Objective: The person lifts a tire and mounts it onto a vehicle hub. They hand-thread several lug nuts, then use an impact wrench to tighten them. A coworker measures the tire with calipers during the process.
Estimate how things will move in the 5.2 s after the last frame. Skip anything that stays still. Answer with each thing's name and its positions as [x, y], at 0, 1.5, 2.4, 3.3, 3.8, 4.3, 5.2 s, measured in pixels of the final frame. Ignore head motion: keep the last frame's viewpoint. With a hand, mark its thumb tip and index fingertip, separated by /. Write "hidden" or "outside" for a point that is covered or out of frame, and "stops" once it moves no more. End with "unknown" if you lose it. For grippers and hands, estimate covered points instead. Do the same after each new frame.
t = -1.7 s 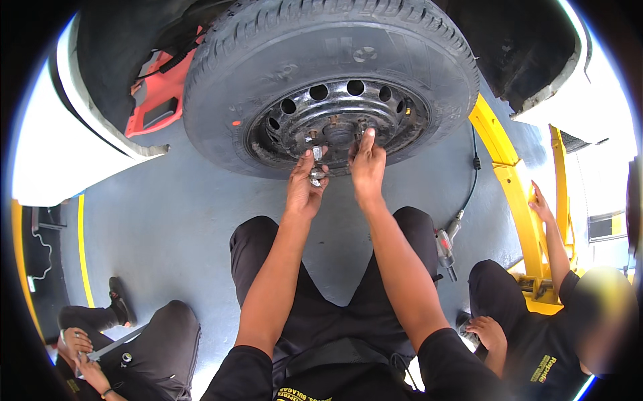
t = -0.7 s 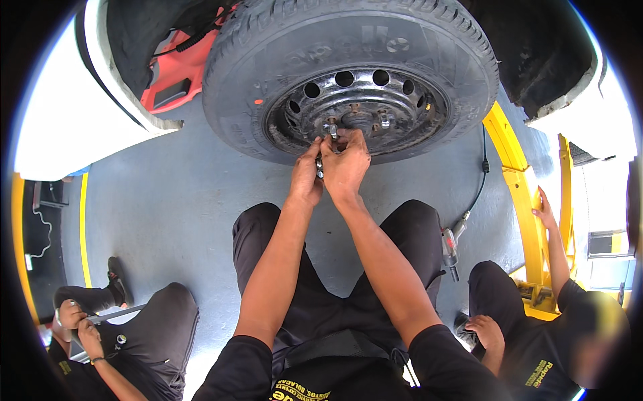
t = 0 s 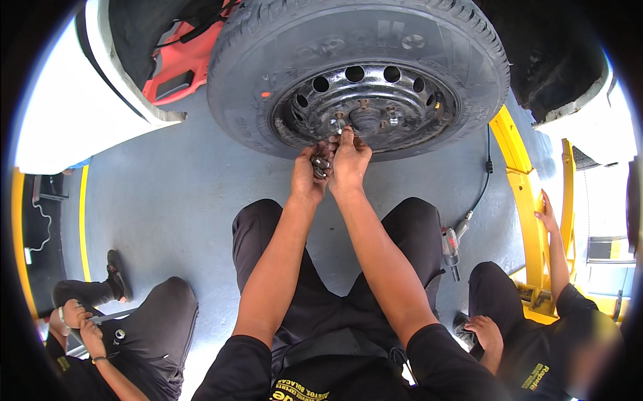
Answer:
left hand: [312, 145]/[322, 142] [313, 146]/[321, 144] [315, 149]/[321, 148] [314, 149]/[321, 147] [315, 149]/[321, 147] [317, 149]/[323, 148] [325, 139]/[331, 144]
right hand: [345, 127]/[336, 137] [345, 125]/[333, 136] [354, 124]/[334, 128] [356, 127]/[336, 132] [354, 128]/[333, 135] [349, 126]/[333, 136] [346, 141]/[342, 142]

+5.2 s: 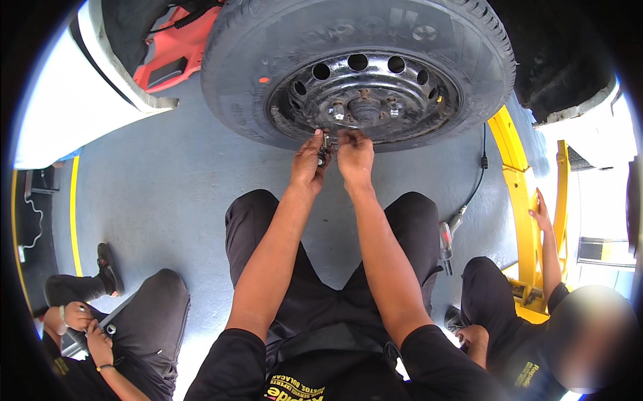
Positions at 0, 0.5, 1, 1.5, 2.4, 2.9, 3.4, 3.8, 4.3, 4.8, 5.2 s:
chrome lug nut: [330, 141] [345, 134] [357, 127] [351, 124] stops
left hand: [319, 129]/[324, 135] [325, 130]/[330, 136] [323, 142]/[325, 140] [315, 139]/[318, 136] [313, 141]/[316, 138] [313, 141]/[316, 138] [316, 140]/[319, 137] [315, 141]/[318, 137] [313, 138]/[320, 136] stops
right hand: [341, 131]/[336, 132] [339, 138]/[344, 133] [354, 127]/[360, 128] [352, 122]/[353, 131] [361, 125]/[341, 128] [362, 124]/[342, 129] stops

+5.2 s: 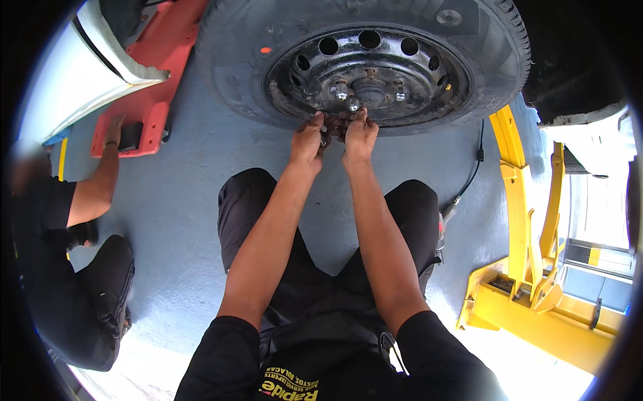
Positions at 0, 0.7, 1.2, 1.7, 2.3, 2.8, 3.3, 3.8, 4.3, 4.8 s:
chrome lug nut: hidden [357, 125] [389, 110] [389, 112] [387, 107] [381, 108] [381, 107] [388, 108] stops
chrome lug nut: [323, 138] [347, 132] [351, 128] [352, 128] [351, 127] [345, 125] [344, 124] [350, 122] stops
left hand: [318, 113]/[329, 115] [345, 116]/[354, 117] [349, 122]/[354, 119] [349, 122]/[354, 119] [351, 123]/[354, 119] [348, 122]/[350, 118] [347, 123]/[350, 116] [348, 119]/[350, 116] stops
right hand: [362, 108]/[347, 114] [360, 127]/[363, 122] [387, 113]/[396, 110] [389, 114]/[393, 110] [387, 106]/[383, 116] [397, 105]/[372, 110] [396, 105]/[373, 110] [397, 104]/[384, 111] [399, 106]/[376, 112] [397, 105]/[382, 112]

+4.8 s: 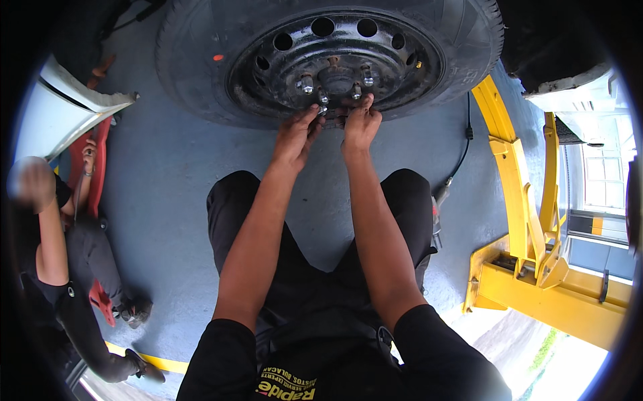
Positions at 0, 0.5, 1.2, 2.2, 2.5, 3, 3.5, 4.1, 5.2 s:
chrome lug nut: [321, 109] [327, 107] [322, 104] [341, 78] [342, 80] [335, 74] stops
left hand: [316, 108]/[317, 109] [320, 105]/[321, 108] [313, 101]/[319, 103] [309, 98]/[321, 104] [311, 99]/[321, 103] [305, 99]/[314, 103] [304, 102]/[312, 106] [302, 101]/[312, 104] [312, 119]/[314, 121]
right hand: [367, 90]/[353, 99] [368, 90]/[351, 100] [331, 104]/[333, 106] [329, 82]/[346, 79] [331, 83]/[348, 78] [329, 69]/[341, 78] [348, 67]/[318, 88] [338, 64]/[330, 82] [434, 213]/[429, 193]

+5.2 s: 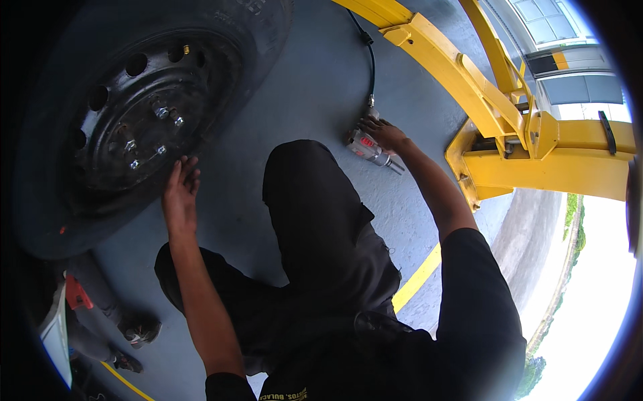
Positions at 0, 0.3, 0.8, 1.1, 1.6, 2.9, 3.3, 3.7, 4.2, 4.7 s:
gray and red impact wrench: [367, 146] [369, 155] [321, 134] [243, 182] [215, 187] [235, 221] [218, 223] [220, 218] [227, 210] [221, 209]
left hand: [177, 162]/[185, 158] [205, 153]/[214, 154] [246, 138]/[261, 149] [191, 178]/[237, 154] [208, 168]/[197, 166] [198, 175]/[218, 176] [173, 164]/[197, 155] [176, 164]/[198, 154] [182, 152]/[204, 151] [175, 149]/[195, 147]
right hand: [378, 141]/[360, 124] [384, 142]/[368, 135] [349, 122]/[337, 112] [286, 162]/[271, 144] [243, 197]/[243, 175] [268, 208]/[249, 184] [257, 195]/[240, 175] [262, 188]/[242, 172] [265, 182]/[245, 168] [257, 175]/[241, 163]

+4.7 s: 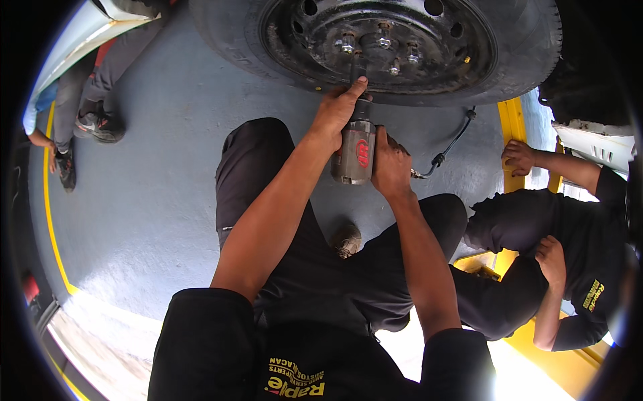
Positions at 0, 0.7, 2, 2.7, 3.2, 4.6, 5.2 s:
gray and red impact wrench: [356, 149] [354, 148] [362, 167] [363, 154] [362, 138] [376, 149] [376, 139]
left hand: [366, 76]/[365, 91] [365, 76]/[370, 93] [378, 81]/[386, 100] [384, 63]/[384, 80] [394, 53]/[395, 68] [394, 79]/[395, 93] [395, 71]/[396, 83]
right hand: [373, 155]/[377, 136] [373, 156]/[378, 135] [382, 167]/[387, 135] [372, 169]/[388, 138] [374, 152]/[390, 127] [391, 162]/[400, 141] [396, 148]/[400, 133]

